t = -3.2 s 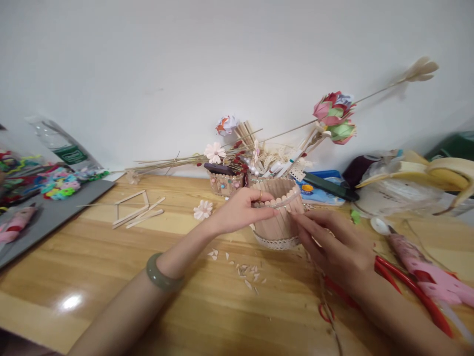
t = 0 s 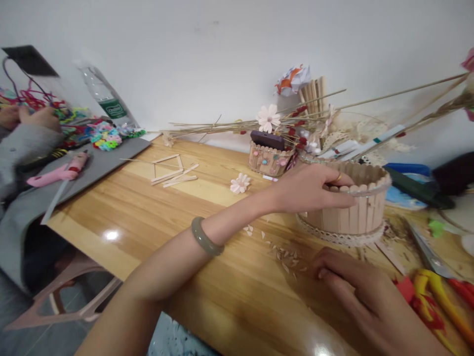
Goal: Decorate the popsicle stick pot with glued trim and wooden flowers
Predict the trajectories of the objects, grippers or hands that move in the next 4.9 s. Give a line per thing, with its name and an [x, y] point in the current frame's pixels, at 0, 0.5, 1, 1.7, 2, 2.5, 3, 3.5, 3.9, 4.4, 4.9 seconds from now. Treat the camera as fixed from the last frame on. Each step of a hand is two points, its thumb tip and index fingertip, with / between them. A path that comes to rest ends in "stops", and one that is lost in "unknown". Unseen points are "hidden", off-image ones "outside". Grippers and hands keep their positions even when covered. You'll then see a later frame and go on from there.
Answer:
popsicle stick pot with lace trim: [345, 204] [350, 205] [350, 205] [349, 205] [349, 207] [349, 206] [346, 205] [346, 206] [349, 205] [356, 207] [358, 207]
small wooden petal: hidden hidden hidden hidden hidden hidden hidden hidden hidden [422, 246] [411, 220]
right hand: [317, 264]/[316, 285] [335, 265]/[317, 273] unknown

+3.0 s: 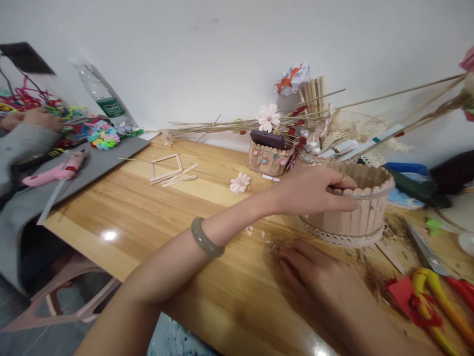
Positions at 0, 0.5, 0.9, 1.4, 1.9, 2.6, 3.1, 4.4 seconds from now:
popsicle stick pot with lace trim: [346, 205] [346, 205] [349, 205] [356, 207] [358, 206] [358, 206] [361, 211] [403, 239]
small wooden petal: hidden hidden hidden [422, 245] [410, 219] [419, 209] [416, 207] [436, 221]
left hand: [362, 203]/[344, 208] [359, 203]/[346, 210] [361, 204]/[347, 210] [362, 204]/[342, 209] [362, 205]/[343, 209] [359, 204]/[342, 209] [362, 201]/[349, 204] [395, 224]/[372, 224]

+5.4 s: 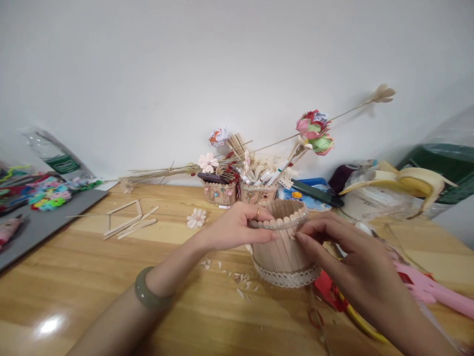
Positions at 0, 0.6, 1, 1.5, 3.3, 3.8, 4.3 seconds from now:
popsicle stick pot with lace trim: [284, 243] [284, 240] [288, 237] [294, 236] [286, 242] stops
left hand: [280, 238]/[273, 239] [281, 234]/[276, 237] [283, 231]/[275, 236] [286, 236]/[288, 218] [269, 220]/[275, 241] [276, 230]/[286, 236] [290, 249]/[278, 246]
right hand: [301, 234]/[302, 245] [304, 238]/[298, 237] [307, 236]/[301, 233] [294, 238]/[301, 219] [302, 252]/[299, 236] [302, 256]/[296, 240] [300, 253]/[294, 239]

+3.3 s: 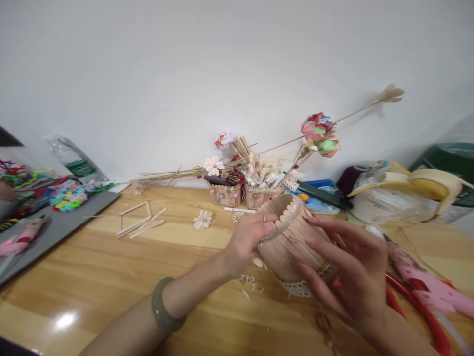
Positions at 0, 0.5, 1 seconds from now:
left hand: [274, 222]/[281, 243] [281, 232]/[291, 238] [295, 251]/[284, 248]

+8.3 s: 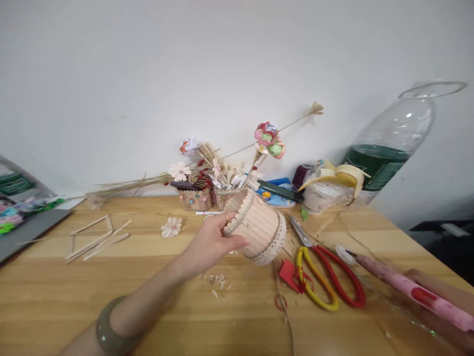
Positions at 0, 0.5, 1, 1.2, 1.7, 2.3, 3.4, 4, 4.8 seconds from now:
popsicle stick pot with lace trim: [256, 226] [251, 222] [243, 221] [238, 213] [236, 212] [236, 213] [251, 233] [253, 236] [252, 237]
left hand: [253, 241]/[251, 227] [248, 238]/[248, 221] [243, 232]/[242, 219] [238, 222]/[236, 211] [237, 217]/[236, 211] [237, 219]/[236, 212] [244, 245]/[249, 230] [245, 250]/[247, 232] [245, 250]/[246, 234]

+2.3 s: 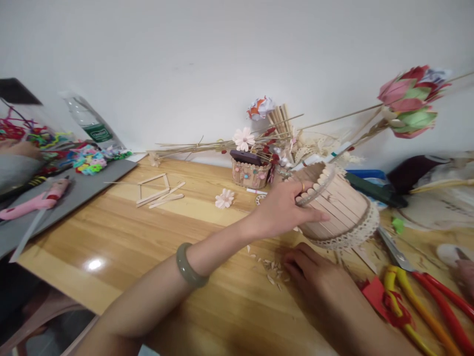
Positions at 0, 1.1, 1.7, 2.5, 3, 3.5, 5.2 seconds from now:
popsicle stick pot with lace trim: [334, 208] [365, 243] [374, 250] [373, 251] [374, 252] [372, 251] [356, 213]
small wooden petal: hidden [384, 231] [385, 239] [374, 235] [387, 239] [379, 236] hidden
left hand: [339, 217]/[330, 206] [356, 259]/[354, 237] [362, 268]/[355, 240] [362, 268]/[354, 242] [365, 269]/[350, 242] [367, 269]/[352, 243] [354, 232]/[342, 208]
right hand: [289, 262]/[284, 266] [409, 239]/[387, 240] [413, 238]/[392, 248] [408, 239]/[383, 243] [432, 251]/[396, 241] [428, 247]/[389, 239] unknown

